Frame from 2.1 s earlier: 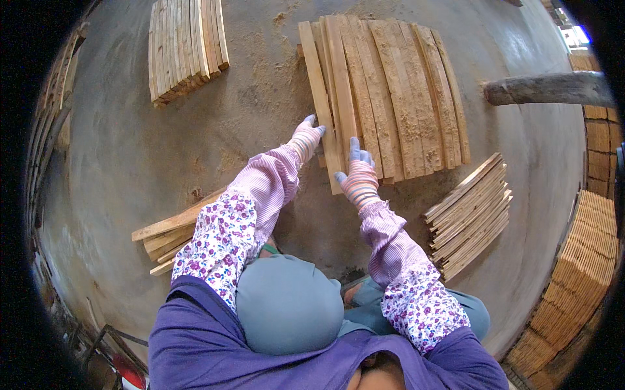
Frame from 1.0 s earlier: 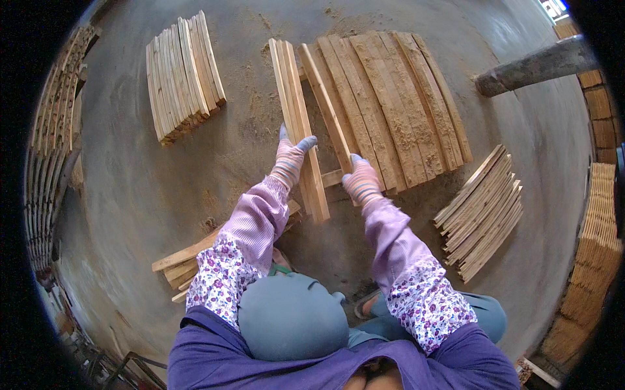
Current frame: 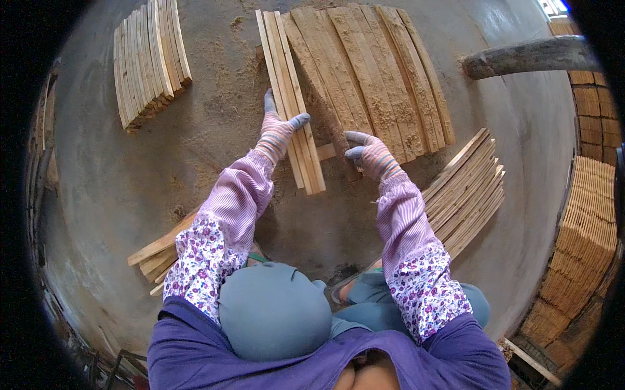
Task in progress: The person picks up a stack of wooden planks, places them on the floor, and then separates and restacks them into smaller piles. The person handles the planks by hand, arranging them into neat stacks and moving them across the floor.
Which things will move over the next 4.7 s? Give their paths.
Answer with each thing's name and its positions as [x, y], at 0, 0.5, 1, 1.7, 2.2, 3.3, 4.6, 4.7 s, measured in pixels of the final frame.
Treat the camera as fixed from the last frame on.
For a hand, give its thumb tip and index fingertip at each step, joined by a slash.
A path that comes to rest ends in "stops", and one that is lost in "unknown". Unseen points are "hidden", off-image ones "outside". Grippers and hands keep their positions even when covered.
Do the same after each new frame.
dark thin wooden slat: [320, 102] [294, 94] hidden hidden hidden hidden hidden hidden
pale wooden plank: [320, 83] [320, 83] [320, 83] [324, 91] [300, 103] hidden hidden hidden
reddish wooden plank: hidden hidden hidden hidden [321, 92] [180, 240] hidden hidden
light wooden plank: hidden hidden hidden [341, 85] [341, 85] [341, 87] [227, 161] [213, 167]
left hand: [309, 116]/[276, 88] [315, 117]/[276, 103] [323, 151]/[284, 121] [314, 134]/[289, 95] [322, 141]/[290, 103] [164, 259]/[162, 237] [252, 174]/[269, 156] [239, 178]/[251, 157]
right hand: [347, 154]/[341, 134] [342, 135]/[324, 115] [288, 136]/[282, 115] [344, 141]/[340, 128] [342, 170]/[342, 139] [362, 134]/[360, 126] [351, 170]/[355, 142] [361, 167]/[366, 137]

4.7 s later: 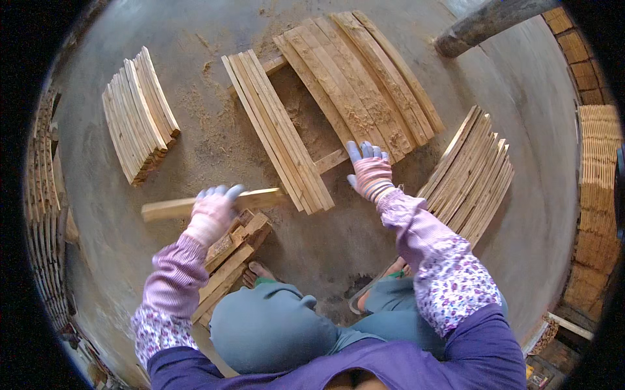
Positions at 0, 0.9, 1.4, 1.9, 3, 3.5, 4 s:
thin wooden plank: [314, 95] [313, 108] [368, 101] [458, 149] [444, 132] stops
narrow wooden plank: hidden hidden hidden [333, 106] [302, 121] [304, 116] [304, 116]
orange-brown wooden plank: hidden hidden hidden hidden [342, 107] [340, 104] [270, 151]
left hand: [240, 209]/[247, 189] [269, 166]/[250, 142] [274, 139]/[261, 121] [274, 140]/[259, 122] [275, 140]/[257, 121] [272, 141]/[253, 124] [263, 118]/[251, 107]
right hand: [354, 177]/[353, 147] [343, 166]/[347, 149] [362, 140]/[370, 117] [436, 170]/[449, 158] [324, 157]/[323, 147] [346, 132]/[344, 121] [313, 154]/[316, 134]

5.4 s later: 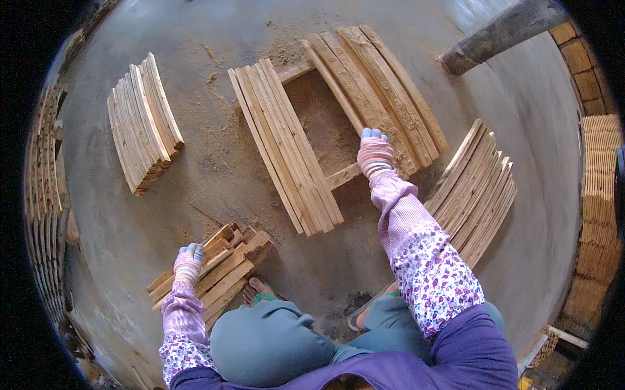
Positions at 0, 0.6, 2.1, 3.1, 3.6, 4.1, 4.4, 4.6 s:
brown wooden slat: [342, 100] [342, 126] [196, 262] hidden hidden hidden hidden hidden
rough tapered wooden slat: hidden [364, 101] [366, 110] [375, 95] [368, 105] [203, 167] [181, 213] [189, 265]
light wooden plank: hidden hidden hidden [352, 95] [352, 95] [352, 95] [361, 96] [353, 112]
left hand: [199, 249]/[193, 246] [277, 160]/[261, 144] [183, 270]/[184, 256] [286, 179]/[269, 157] [287, 170]/[267, 146] [208, 135]/[190, 129] [173, 252]/[165, 233] [174, 284]/[169, 268]
right hand: [362, 145]/[365, 129] [354, 160]/[350, 145] [380, 129]/[368, 125] [387, 136]/[389, 125] [384, 140]/[379, 132] [356, 160]/[355, 132] [391, 165]/[388, 143] [387, 170]/[378, 148]

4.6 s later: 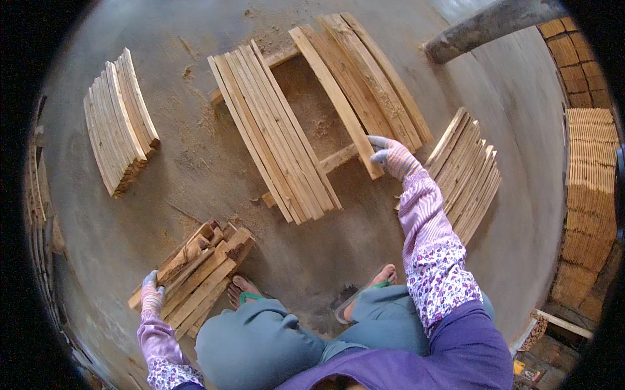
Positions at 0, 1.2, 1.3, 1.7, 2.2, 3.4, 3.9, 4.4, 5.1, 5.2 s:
bundle of pale wooden planks: [272, 135] [276, 131] [283, 132] [279, 131] [278, 129] [286, 124] [282, 129] [282, 127] [290, 120] [279, 123]
light wooden plank: [338, 101] [305, 119] [310, 120] [310, 120] hidden hidden hidden hidden hidden hidden
tan wooden plank: hidden [367, 95] [367, 95] [356, 96] [312, 118] hidden hidden hidden hidden hidden
bark-edged wooden slat: hidden hidden hidden hidden [373, 85] [372, 75] [361, 88] [361, 90] hidden hidden
left hand: [160, 286]/[155, 269] [262, 166]/[249, 142] [257, 164]/[246, 137] [323, 154]/[328, 127] [311, 156]/[320, 134] [317, 158]/[322, 137] [312, 157]/[318, 137] [313, 155]/[322, 134] [321, 158]/[324, 137] [319, 159]/[322, 137]
right hand: [373, 161]/[362, 138] [340, 169]/[334, 154] [359, 151]/[356, 135] [380, 144]/[377, 129] [337, 167]/[335, 149] [393, 126]/[394, 113] [385, 142]/[388, 131] [381, 146]/[371, 140] [323, 16]/[335, 1] [335, 56]/[341, 30]

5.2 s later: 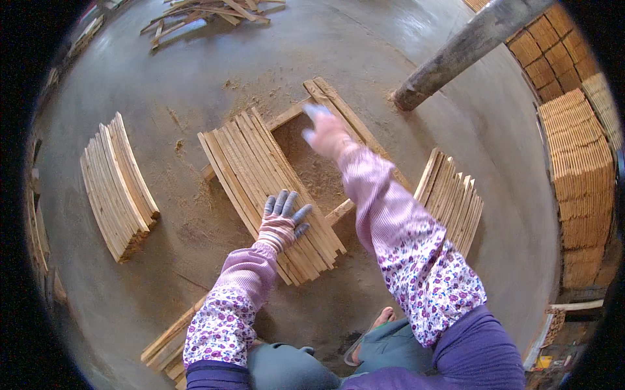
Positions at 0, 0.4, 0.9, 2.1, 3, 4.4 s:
tan wooden plank: [337, 115] [346, 130] [345, 156] hidden [309, 179] hidden
dark rough wooden plank: hidden hidden [361, 154] [287, 170] [209, 328] hidden
wide tan wooden slat: [359, 125] [359, 125] [359, 125] [359, 125] [366, 137] [340, 144]
left hand: [309, 225]/[309, 205] [308, 227]/[311, 206] [306, 225]/[311, 203] [297, 181]/[286, 170] [190, 351]/[185, 338] [263, 228]/[237, 207]
right hand: [313, 131]/[316, 104] [373, 180]/[381, 162] [364, 192]/[360, 185] [339, 243]/[325, 224] [394, 180]/[384, 175] [368, 208]/[367, 183]

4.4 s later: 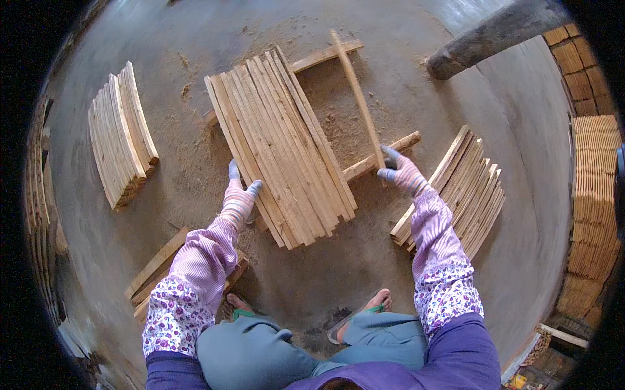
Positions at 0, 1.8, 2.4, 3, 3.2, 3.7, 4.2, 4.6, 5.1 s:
bundle of pale wooden planks: [279, 151] [151, 118] [110, 132] [130, 132] [126, 130] [130, 131] [125, 137] [118, 135] [118, 135]
square wooden stick: [308, 62] [308, 62] [308, 62] [308, 62] [308, 62] [308, 62] [302, 99] [330, 141] [329, 153]
pale square wooden stick: hidden hidden hidden hidden hidden [233, 84] [260, 94] [292, 141] [278, 154]
left hand: [262, 181]/[238, 156] [151, 160]/[135, 142] [102, 147]/[97, 150] [118, 142]/[107, 147] [116, 145]/[106, 149] [116, 145]/[107, 150] [109, 152]/[100, 153] [180, 162]/[176, 140] [262, 202]/[272, 199]
right hand: [381, 174]/[384, 147] [179, 142]/[188, 98] [117, 126]/[133, 98] [156, 119]/[165, 108] [145, 126]/[158, 108] [146, 122]/[166, 102] [248, 133]/[272, 113] [282, 179]/[299, 173] [320, 202]/[312, 196]

